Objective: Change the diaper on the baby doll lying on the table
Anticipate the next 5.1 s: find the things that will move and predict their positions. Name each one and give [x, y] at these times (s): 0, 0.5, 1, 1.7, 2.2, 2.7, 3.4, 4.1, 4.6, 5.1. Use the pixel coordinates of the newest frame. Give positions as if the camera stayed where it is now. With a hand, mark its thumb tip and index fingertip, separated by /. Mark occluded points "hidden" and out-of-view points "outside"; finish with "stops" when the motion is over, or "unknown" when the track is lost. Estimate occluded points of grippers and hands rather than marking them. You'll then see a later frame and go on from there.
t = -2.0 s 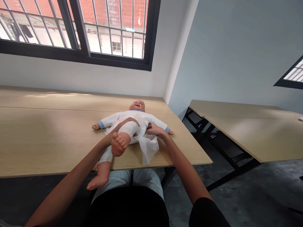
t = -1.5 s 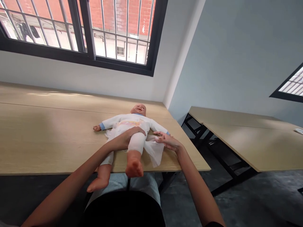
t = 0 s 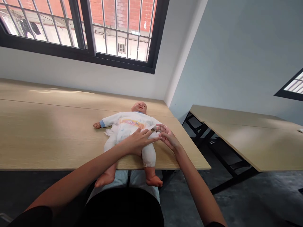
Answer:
white disposable diaper: [132, 131] [132, 131] [134, 133] [132, 134] [131, 135] [131, 137] [131, 138] [132, 135] [132, 138] [130, 137]
left hand: [145, 150]/[161, 136] [145, 148]/[149, 141] [148, 166]/[157, 151] [146, 144]/[144, 135] [140, 143]/[142, 131] [132, 133]/[135, 128] [112, 133]/[110, 132] [114, 133]/[112, 127] [112, 133]/[111, 127] [111, 126]/[111, 123]
right hand: [159, 135]/[158, 127] [159, 133]/[159, 125] [154, 123]/[157, 119] [144, 121]/[144, 119] [139, 140]/[135, 137] [144, 132]/[140, 129] [137, 132]/[133, 129] unknown

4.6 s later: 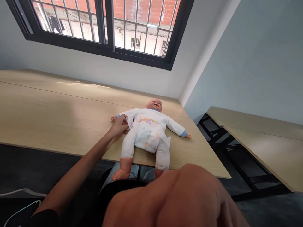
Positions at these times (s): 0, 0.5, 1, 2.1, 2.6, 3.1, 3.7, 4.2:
left hand: [129, 128]/[127, 122] [129, 121]/[129, 119] [131, 119]/[128, 115] [137, 119]/[133, 116] [149, 122]/[148, 118] [152, 129]/[151, 126] [151, 136]/[153, 126] [147, 128]/[149, 124]

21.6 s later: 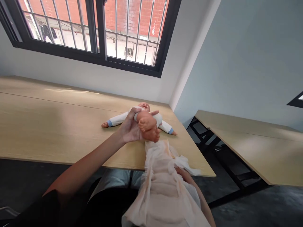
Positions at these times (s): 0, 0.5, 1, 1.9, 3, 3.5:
white disposable diaper: [162, 186] [142, 144] [140, 156] [140, 157] hidden hidden
left hand: [142, 109]/[158, 112] [148, 95]/[166, 99] [148, 98]/[165, 103] [144, 100]/[162, 105] [133, 135]/[150, 138] [127, 128]/[145, 128]
right hand: [174, 168]/[171, 170] [154, 139]/[152, 142] [161, 142]/[159, 138] [154, 136]/[155, 134] unknown

